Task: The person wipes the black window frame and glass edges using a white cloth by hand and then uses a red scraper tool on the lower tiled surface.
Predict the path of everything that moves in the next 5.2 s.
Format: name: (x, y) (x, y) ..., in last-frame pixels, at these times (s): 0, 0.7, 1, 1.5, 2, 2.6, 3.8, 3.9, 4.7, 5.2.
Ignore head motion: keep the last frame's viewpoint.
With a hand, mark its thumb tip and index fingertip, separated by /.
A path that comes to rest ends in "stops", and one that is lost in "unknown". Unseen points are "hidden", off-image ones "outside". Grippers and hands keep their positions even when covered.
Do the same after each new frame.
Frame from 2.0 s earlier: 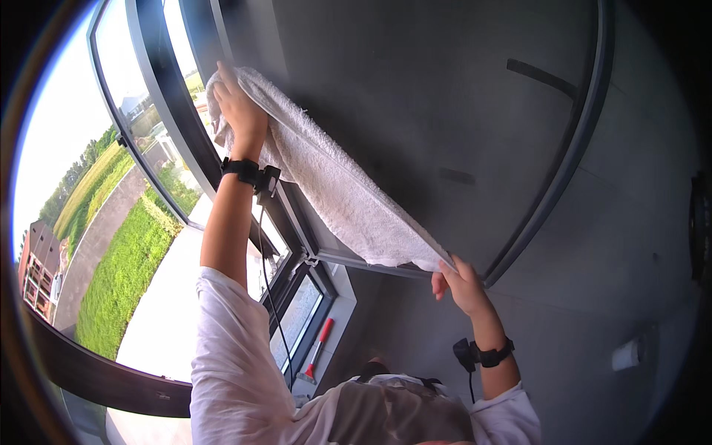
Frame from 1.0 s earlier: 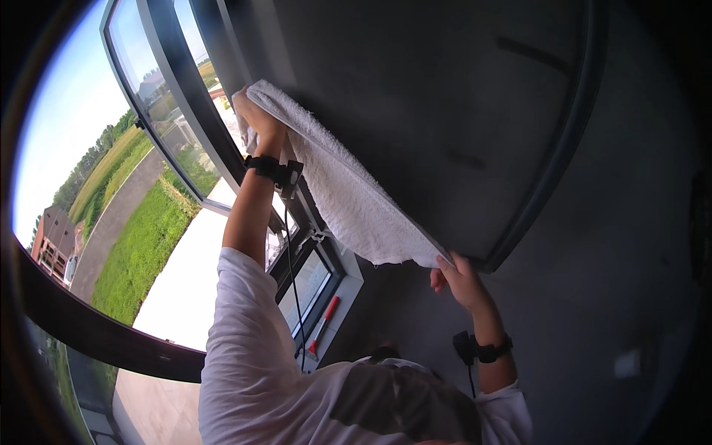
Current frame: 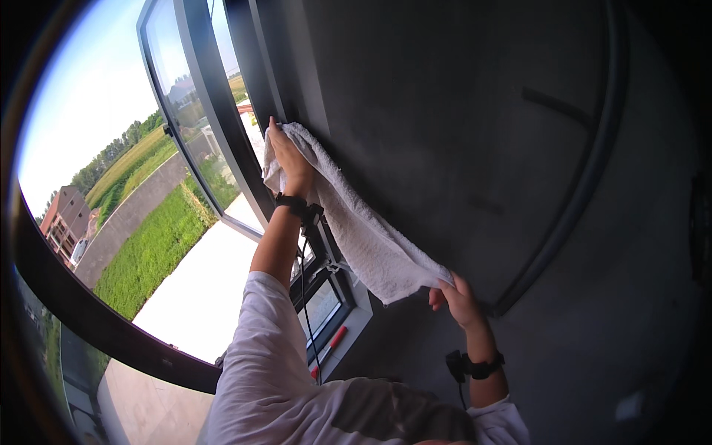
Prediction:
white cloth: (354, 226) (380, 290) (401, 337) (436, 341) (414, 319) hidden (413, 325) (407, 325) (417, 318) (376, 285)
left hand: (291, 133)/(270, 118) (325, 233)/(313, 218) (329, 269)/(326, 261) (368, 330)/(370, 322) (356, 314)/(357, 302) (480, 359)/(486, 349) (381, 304)/(386, 295) (376, 304)/(380, 295) (381, 299)/(386, 294) (363, 292)/(366, 286)
right hand: (440, 279)/(430, 282) (461, 326)/(452, 326) (480, 335)/(471, 341) (499, 347)/(512, 339) (454, 317)/(463, 305) (494, 323)/(506, 315) (450, 315)/(455, 304) (444, 314)/(448, 302) (474, 320)/(478, 306) (392, 294)/(390, 282)

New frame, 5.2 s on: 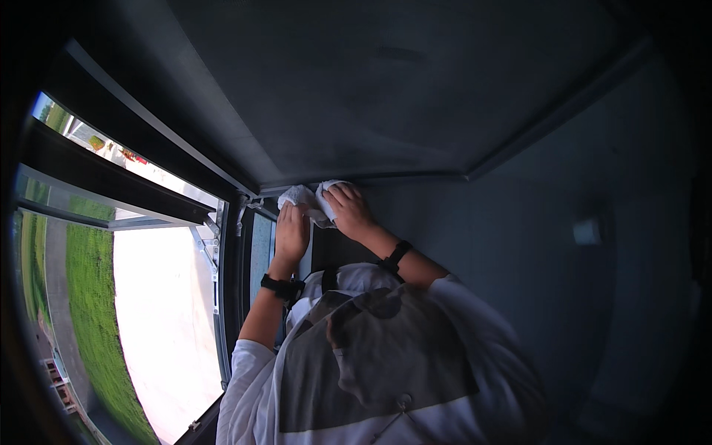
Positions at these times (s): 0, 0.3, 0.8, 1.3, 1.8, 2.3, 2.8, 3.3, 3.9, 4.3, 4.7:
white cloth: (315, 202) (339, 215) (350, 209) (357, 213) (436, 212) (438, 243) (465, 216) (404, 200) (376, 211) (353, 205) (331, 213)
left hand: (305, 218)/(304, 210) (279, 223)/(274, 209) (329, 218)/(325, 206) (315, 217)/(311, 205) (416, 213)/(421, 200) (394, 212)/(397, 199) (446, 203)/(449, 193) (366, 210)/(372, 198) (345, 216)/(347, 205) (316, 216)/(316, 208) (302, 217)/(302, 210)
right hand: (339, 204)/(331, 191) (408, 196)/(404, 184) (412, 194)/(410, 182) (412, 197)/(409, 182) (455, 221)/(463, 198) (483, 238)/(493, 226) (476, 221)/(482, 202) (436, 198)/(439, 176) (416, 200)/(412, 180) (394, 204)/(388, 183) (372, 202)/(363, 187)

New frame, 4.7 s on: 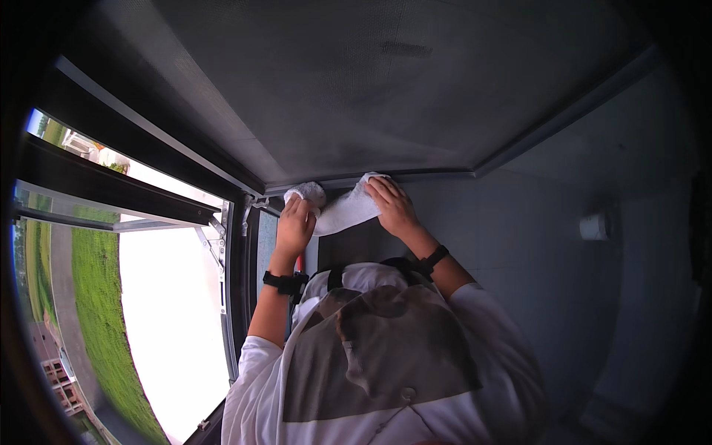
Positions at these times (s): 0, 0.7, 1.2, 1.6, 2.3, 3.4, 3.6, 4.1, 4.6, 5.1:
white cloth: (339, 211) (296, 213) (285, 223) (253, 178) (238, 158) (243, 184) (292, 234) (340, 250) (429, 183) (513, 160)
left hand: (311, 215)/(310, 208) (288, 226)/(286, 220) (274, 237)/(270, 226) (263, 198)/(252, 182) (229, 158)/(214, 142) (212, 159)/(201, 151) (256, 204)/(249, 198) (331, 229)/(328, 217) (421, 194)/(424, 164) (502, 149)/(514, 138)
right hand: (381, 200)/(372, 184) (316, 206)/(303, 192) (299, 209)/(288, 194) (281, 209)/(273, 197) (298, 200)/(280, 188) (310, 204)/(286, 199) (333, 218)/(311, 215) (343, 230)/(331, 213) (505, 158)/(508, 150) (497, 138)/(490, 124)

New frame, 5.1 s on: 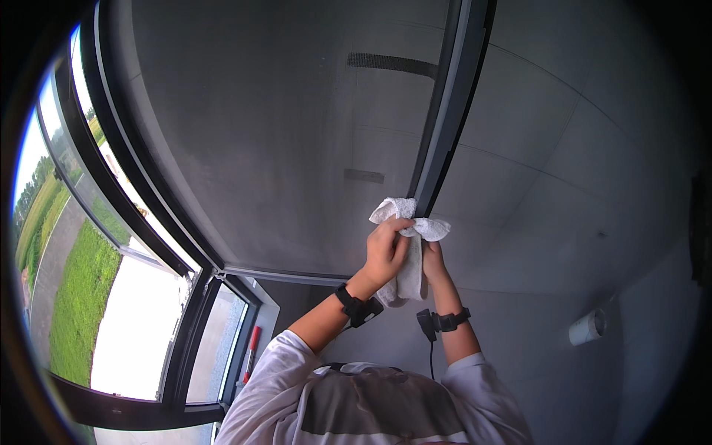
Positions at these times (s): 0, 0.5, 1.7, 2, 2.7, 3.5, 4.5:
white cloth: (409, 247) (428, 232) (259, 350) (231, 363) (204, 363) (201, 398) (164, 414)
left hand: (400, 238)/(406, 225) (427, 209)/(429, 197) (256, 352)/(251, 349) (228, 365)/(226, 362) (207, 418)/(212, 415) outside outside
right hand: (414, 234)/(410, 222) (426, 237)/(420, 230) (273, 342)/(271, 342) (243, 345)/(241, 344) (200, 320)/(202, 317) (194, 358)/(193, 355) (146, 397)/(134, 399)

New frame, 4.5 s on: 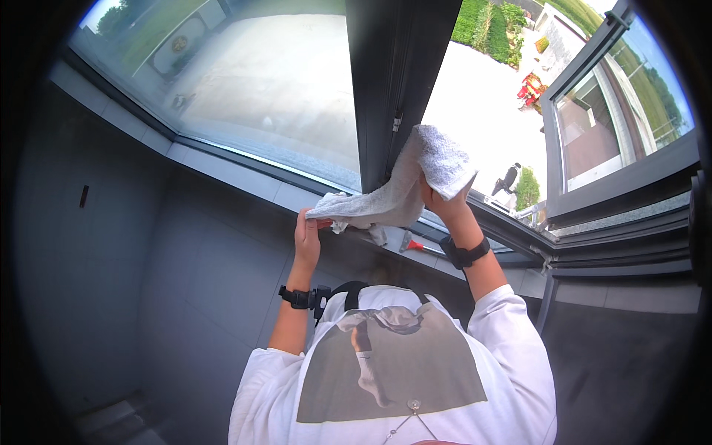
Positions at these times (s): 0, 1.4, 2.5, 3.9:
white cloth: (400, 191) (393, 175) (385, 195) (401, 176)
left hand: (310, 215)/(321, 212) (371, 196)/(372, 181) (360, 201)/(366, 196) (365, 196)/(369, 187)
right hand: (427, 169)/(422, 150) (400, 175)/(393, 146) (393, 199)/(382, 185) (410, 177)/(405, 152)

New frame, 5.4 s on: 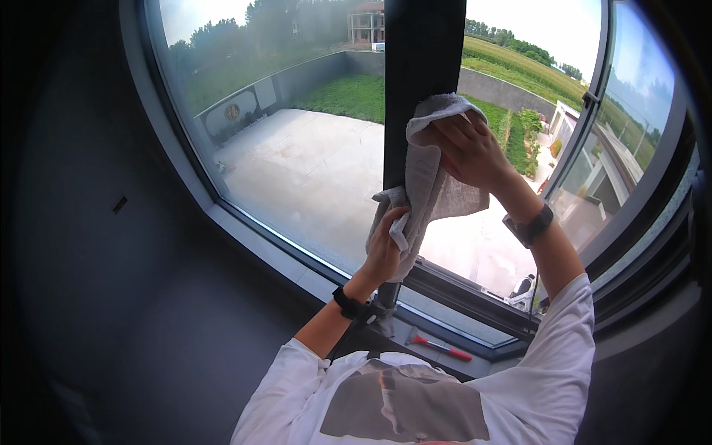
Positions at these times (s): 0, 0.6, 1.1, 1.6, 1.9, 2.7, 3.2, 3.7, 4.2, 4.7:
white cloth: (425, 184) (422, 192) (429, 136) (435, 136) (462, 66) (463, 104) (422, 177) (414, 248) (420, 262) (440, 234)
left hand: (398, 229)/(404, 209) (394, 225)/(400, 206) (394, 216)/(399, 196) (420, 220)/(420, 193) (450, 152)/(451, 121) (427, 161)/(431, 140) (415, 198)/(410, 166) (404, 235)/(393, 215) (396, 245)/(374, 230) (426, 251)/(421, 241)
right hand: (446, 152)/(431, 141) (438, 156)/(425, 152) (452, 67)/(433, 54) (448, 70)/(428, 63) outside outside (433, 155)/(422, 141) (461, 225)/(466, 209) (491, 217)/(484, 205) (449, 187)/(442, 178)

